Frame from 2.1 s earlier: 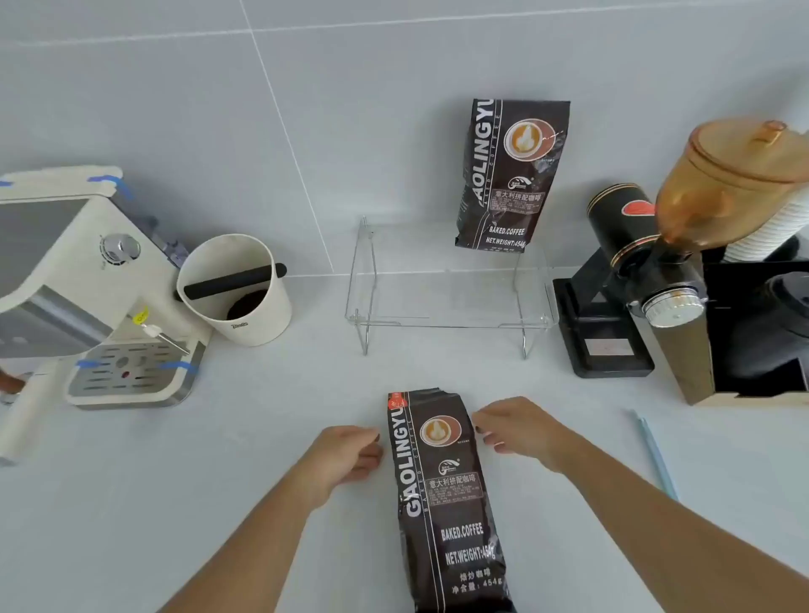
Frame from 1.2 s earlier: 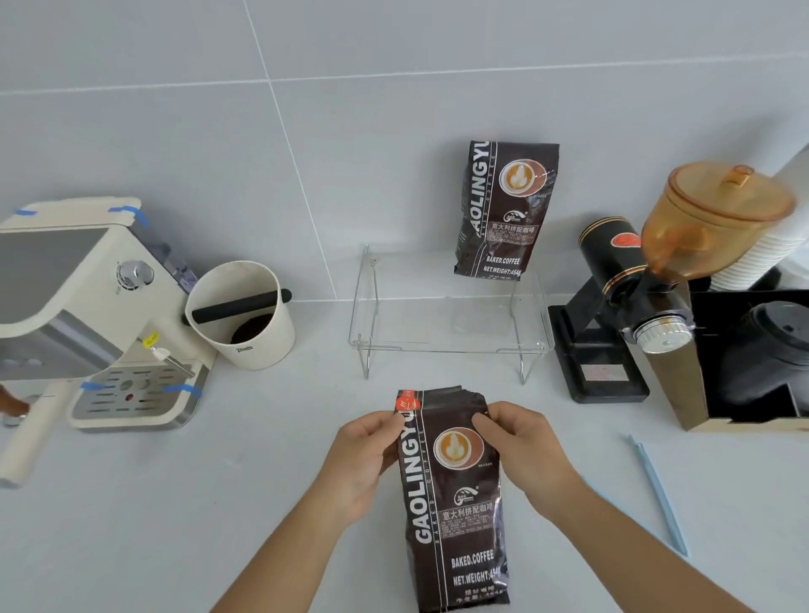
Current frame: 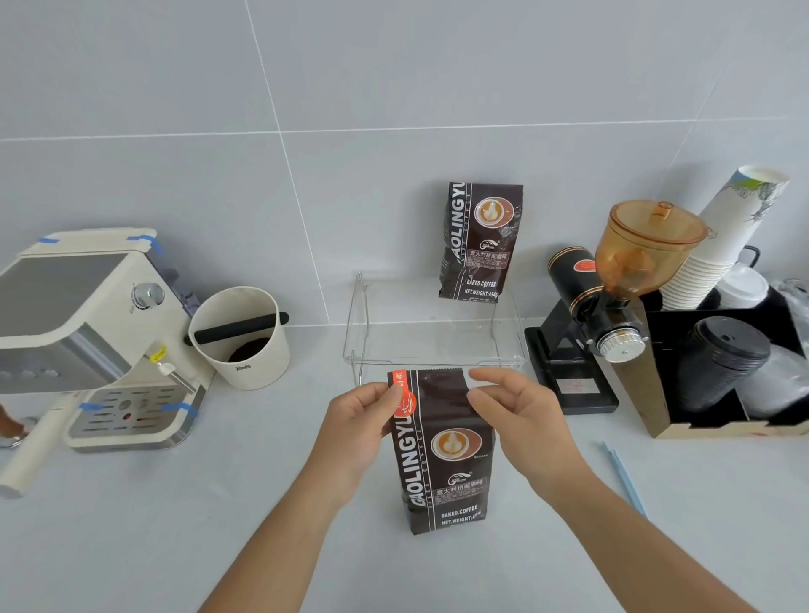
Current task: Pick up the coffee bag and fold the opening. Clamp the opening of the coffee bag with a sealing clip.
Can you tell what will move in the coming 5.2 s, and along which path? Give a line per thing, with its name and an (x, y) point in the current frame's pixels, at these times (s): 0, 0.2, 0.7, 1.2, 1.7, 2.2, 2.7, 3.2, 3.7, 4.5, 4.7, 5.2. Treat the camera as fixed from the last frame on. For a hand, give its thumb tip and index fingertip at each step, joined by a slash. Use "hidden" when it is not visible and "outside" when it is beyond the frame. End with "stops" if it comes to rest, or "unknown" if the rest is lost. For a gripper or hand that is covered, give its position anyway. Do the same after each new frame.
dark brown coffee bag: (444, 452) (443, 455) (442, 457) (443, 465) (443, 467) (444, 471) (448, 480) stops
light blue sealing clip: (626, 479) (626, 479) (626, 479) (626, 479) (626, 479) (626, 479) (626, 479) (626, 479) (626, 479) (621, 509) (620, 511) (604, 471)
left hand: (402, 390)/(415, 399) (403, 380)/(412, 401) (403, 387)/(395, 361) (407, 419)/(412, 396) (405, 416)/(415, 413) (415, 449)/(419, 414) (414, 441)/(420, 436) (412, 434)/(427, 425) (412, 432)/(421, 433) (406, 436)/(416, 435) (405, 436)/(415, 431) (402, 436)/(417, 428)
right hand: (471, 393)/(466, 377) (458, 384)/(454, 362) (451, 390)/(444, 385) (446, 408)/(438, 402) (455, 404)/(443, 406) (453, 411)/(442, 413) (461, 443)/(447, 441) (476, 432)/(461, 433) (498, 434)/(489, 426) (648, 530)/(647, 520) (659, 541)/(649, 541) (634, 491)/(621, 493)

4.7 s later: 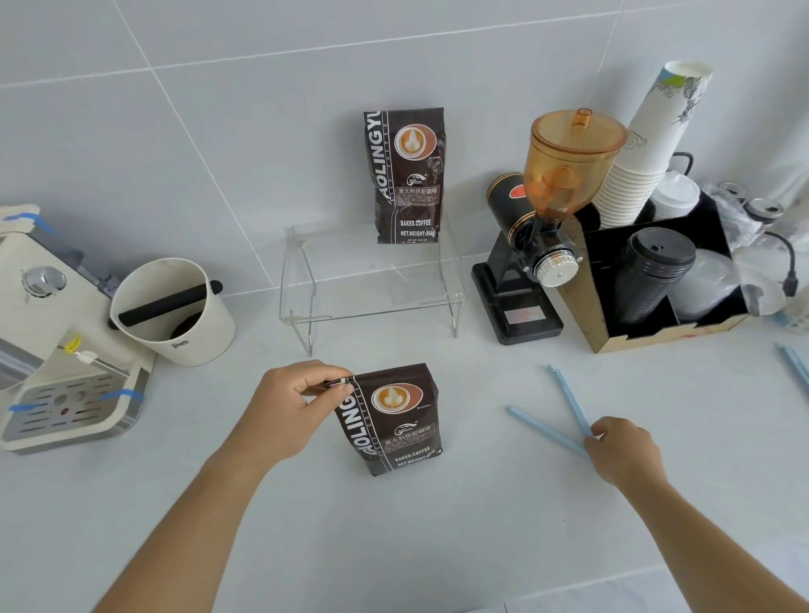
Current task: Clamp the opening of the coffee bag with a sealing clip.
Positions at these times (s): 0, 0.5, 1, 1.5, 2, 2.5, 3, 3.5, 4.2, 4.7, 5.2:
light blue sealing clip: (565, 423) (542, 391) (457, 345) (362, 361) (346, 372) (327, 374) (334, 368) (338, 361) (323, 360) (323, 372) (328, 374)
left hand: (342, 387)/(351, 382) (339, 388)/(352, 378) (332, 382)/(341, 369) (332, 378)/(339, 367) (329, 378)/(307, 355) (332, 381)/(321, 338) (333, 378)/(330, 358) (333, 376)/(331, 360) (324, 387)/(326, 363) (323, 385)/(328, 372) (324, 387)/(330, 374)
right hand: (599, 444)/(591, 445) (572, 405)/(561, 408) (509, 345)/(496, 349) (429, 340)/(421, 338) (422, 340)/(407, 344) (409, 338)/(399, 351) (415, 336)/(401, 351) (421, 374)/(410, 349) (415, 365)/(409, 351) (415, 370)/(411, 356) (415, 373)/(406, 353)

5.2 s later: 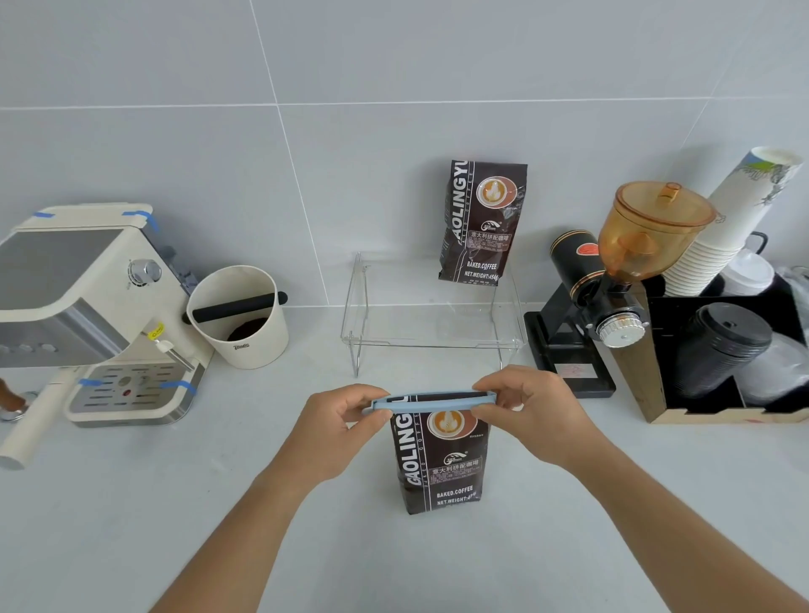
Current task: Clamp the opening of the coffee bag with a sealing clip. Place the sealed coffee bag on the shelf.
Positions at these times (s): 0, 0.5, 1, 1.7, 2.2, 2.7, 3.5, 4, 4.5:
dark brown coffee bag: (441, 456) (438, 443) (438, 437) (435, 426) (423, 337) (404, 233) (395, 224) stops
light blue sealing clip: (432, 403) (429, 383) (420, 375) (419, 357) (410, 257) (391, 147) (385, 168) (383, 177) (384, 169)
left hand: (384, 412)/(393, 400) (412, 444)/(408, 400) (418, 458)/(404, 421) (416, 436)/(414, 404) (395, 353)/(394, 318) (375, 251)/(374, 217) (372, 236)/(372, 214) stops
right hand: (476, 413)/(470, 392) (467, 454)/(463, 403) (470, 456)/(469, 405) (464, 439)/(463, 391) (452, 354)/(452, 306) (433, 256)/(435, 204) (418, 248)/(421, 198) (416, 246)/(420, 204) (420, 238)/(419, 208)

